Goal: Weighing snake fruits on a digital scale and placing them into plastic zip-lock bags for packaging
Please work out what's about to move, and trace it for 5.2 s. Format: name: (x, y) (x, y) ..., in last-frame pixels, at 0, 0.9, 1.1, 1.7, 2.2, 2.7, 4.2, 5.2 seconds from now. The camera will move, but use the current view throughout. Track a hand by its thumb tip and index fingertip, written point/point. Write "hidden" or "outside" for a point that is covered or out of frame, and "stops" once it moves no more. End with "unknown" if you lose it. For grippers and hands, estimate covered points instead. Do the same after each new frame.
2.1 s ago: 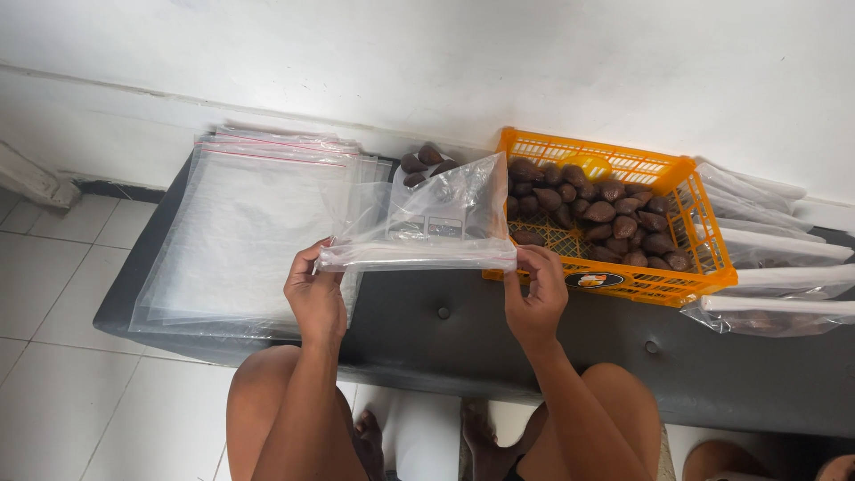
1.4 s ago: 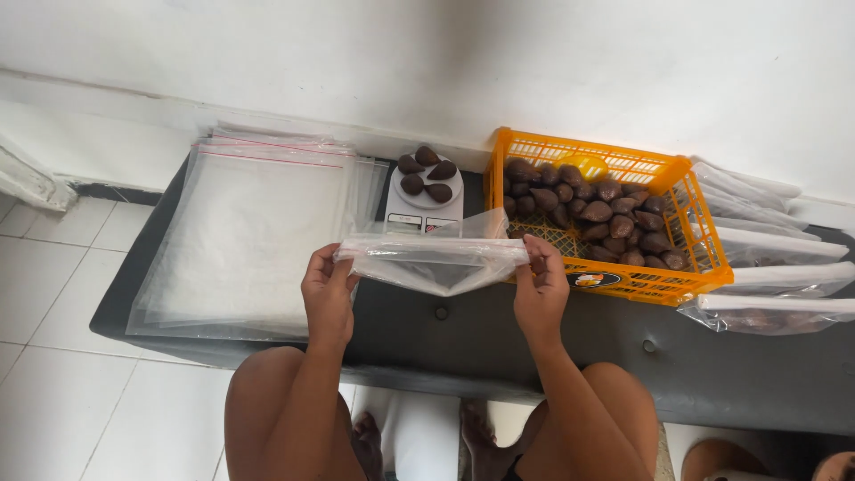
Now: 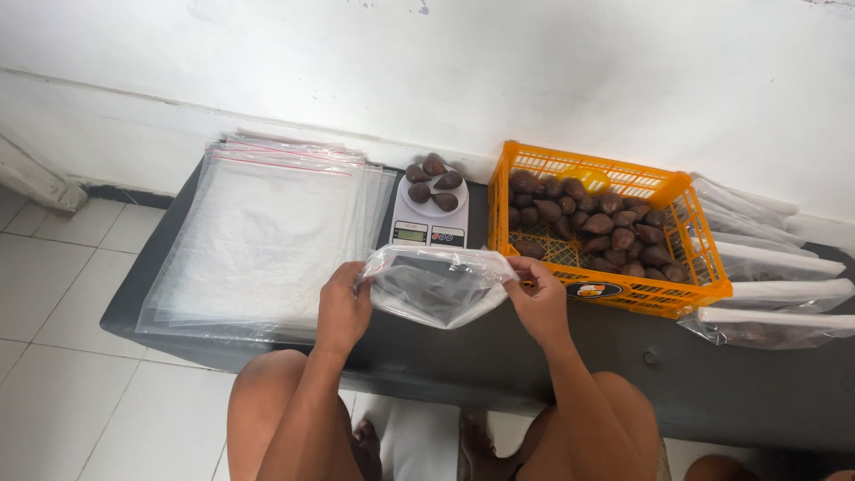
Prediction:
clear zip-lock bag: (436, 285) (433, 281) (437, 286) (433, 279) (439, 294) (432, 291) (432, 277) (432, 322)
brown snake fruit: (445, 200) (445, 200) (445, 200) (445, 200) (445, 200) (445, 200) (432, 195) (389, 303)
left hand: (369, 277)/(369, 268) (361, 271)/(359, 256) (362, 272)/(368, 264) (364, 274)/(367, 259) (367, 280)/(375, 277) (449, 307)/(443, 308) (404, 275)/(401, 263) (380, 295)/(403, 284)
right hand: (504, 279)/(506, 261) (503, 282)/(506, 252) (511, 283)/(511, 254) (504, 273)/(503, 284) (520, 278)/(516, 281) (495, 264)/(485, 271) (441, 207)/(449, 184) (402, 320)/(398, 305)

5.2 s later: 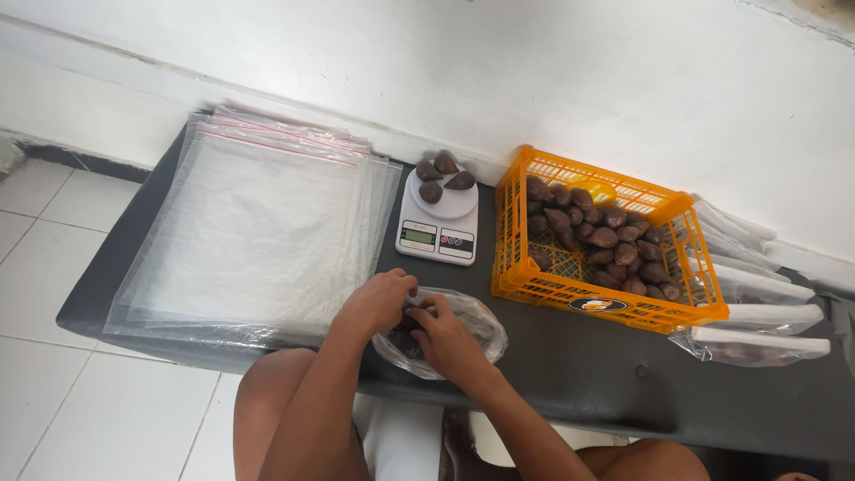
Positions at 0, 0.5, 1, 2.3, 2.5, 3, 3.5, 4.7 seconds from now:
brown snake fruit: (430, 192) (430, 192) (434, 202) (442, 318) stops
brown snake fruit: (461, 180) (461, 180) (461, 180) (461, 180) (462, 181) (458, 194) (483, 311) (461, 329)
left hand: (391, 302)/(414, 291) (404, 285)/(410, 261) (402, 281)/(403, 259) (416, 272)/(429, 272) (405, 269)/(428, 261) (399, 260)/(419, 251) (428, 295)/(438, 290) (396, 266)/(406, 243)
right hand: (414, 331)/(410, 315) (441, 214)/(447, 198) (429, 211)/(435, 194) (464, 227)/(468, 214) (459, 206)/(465, 172) (457, 201)/(460, 185) (474, 320)/(476, 298) (422, 195)/(424, 162)

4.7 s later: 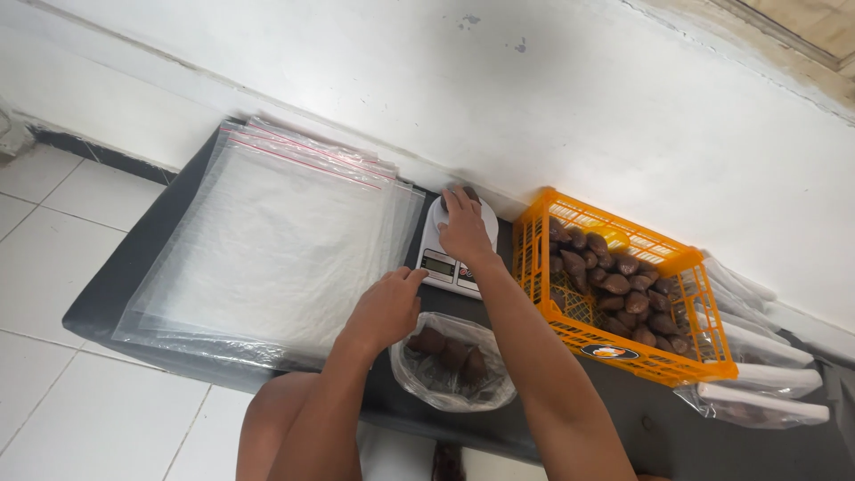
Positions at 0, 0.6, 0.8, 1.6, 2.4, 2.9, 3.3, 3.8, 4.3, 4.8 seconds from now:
brown snake fruit: (427, 341) (427, 341) (427, 341) (427, 341) (427, 341) (427, 341) (427, 341) (427, 341) (427, 341) (445, 351)
brown snake fruit: (449, 202) (455, 236) (459, 279) (422, 364) (420, 364) (420, 364) (420, 364) (420, 364) (420, 364) (432, 373)
brown snake fruit: (469, 194) (469, 194) (469, 194) (469, 194) (468, 195) (471, 200) (461, 361) (441, 373) (441, 373) (449, 380)
left hand: (415, 297)/(425, 274) (412, 288)/(421, 268) (454, 308)/(448, 265) (408, 317)/(408, 301) (395, 309)/(394, 289) (396, 306)/(395, 287) (410, 334)/(408, 311) (413, 343)/(407, 320) (390, 342)/(384, 331) (426, 366)/(420, 340)
right hand: (441, 225)/(445, 193) (466, 234)/(463, 217) (470, 276)/(464, 261) (423, 379)/(425, 357) (462, 215)/(467, 187) (462, 210)/(474, 199) (463, 375)/(480, 367) (474, 362)/(479, 359) (503, 372)/(506, 366) (522, 382)/(517, 366)

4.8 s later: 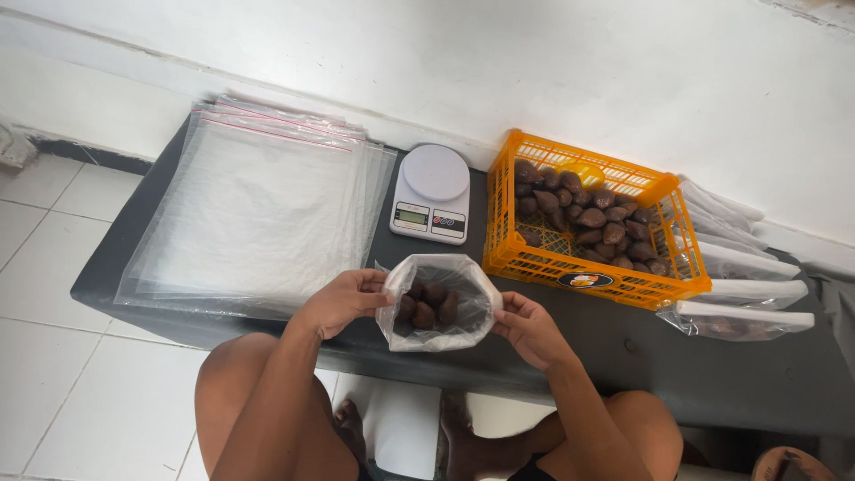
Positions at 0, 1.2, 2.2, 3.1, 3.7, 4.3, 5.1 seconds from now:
clear zip-lock bag: (437, 302) (457, 277) (456, 293) (445, 226) (338, 169) (336, 178) (348, 190)
brown snake fruit: (415, 289) hidden (434, 278) hidden hidden hidden hidden
brown snake fruit: (436, 293) hidden (459, 294) hidden hidden hidden hidden
brown snake fruit: (449, 309) hidden (483, 299) hidden hidden hidden hidden
brown snake fruit: (403, 309) hidden (439, 303) hidden hidden hidden hidden
left hand: (395, 302)/(393, 283) (391, 259)/(392, 253) (416, 272)/(414, 262) (363, 202)/(362, 200) (308, 193)/(294, 185) (251, 203)/(250, 198) (271, 209)/(274, 208)
right hand: (494, 313)/(489, 299) (533, 275)/(531, 264) (524, 305)/(509, 291) (542, 194)/(538, 180) (402, 178)/(399, 168) (410, 185)/(416, 187) (425, 213)/(425, 198)

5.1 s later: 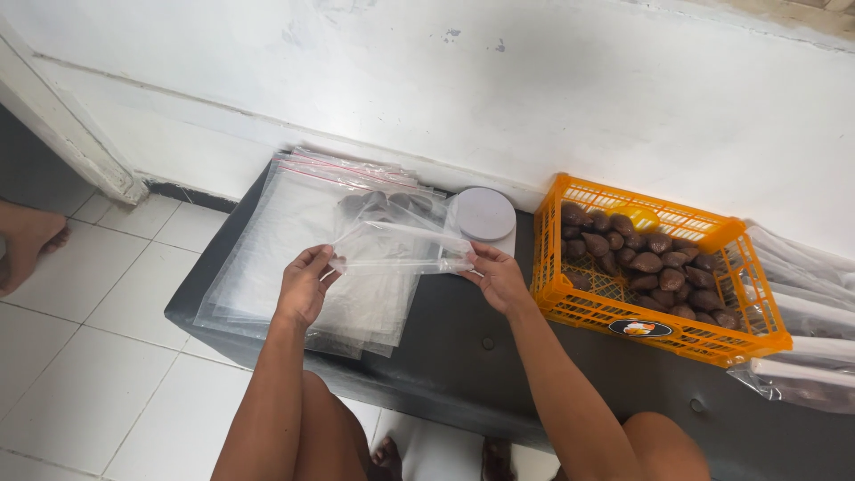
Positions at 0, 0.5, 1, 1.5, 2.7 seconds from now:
left hand: (330, 249)/(332, 248) (356, 249)/(358, 241) (313, 253)/(320, 249) (344, 263)/(343, 259) (325, 261)/(334, 254)
right hand: (469, 256)/(469, 241) (450, 255)/(450, 235) (468, 250)/(471, 244) (462, 256)/(464, 244) (487, 256)/(489, 245)

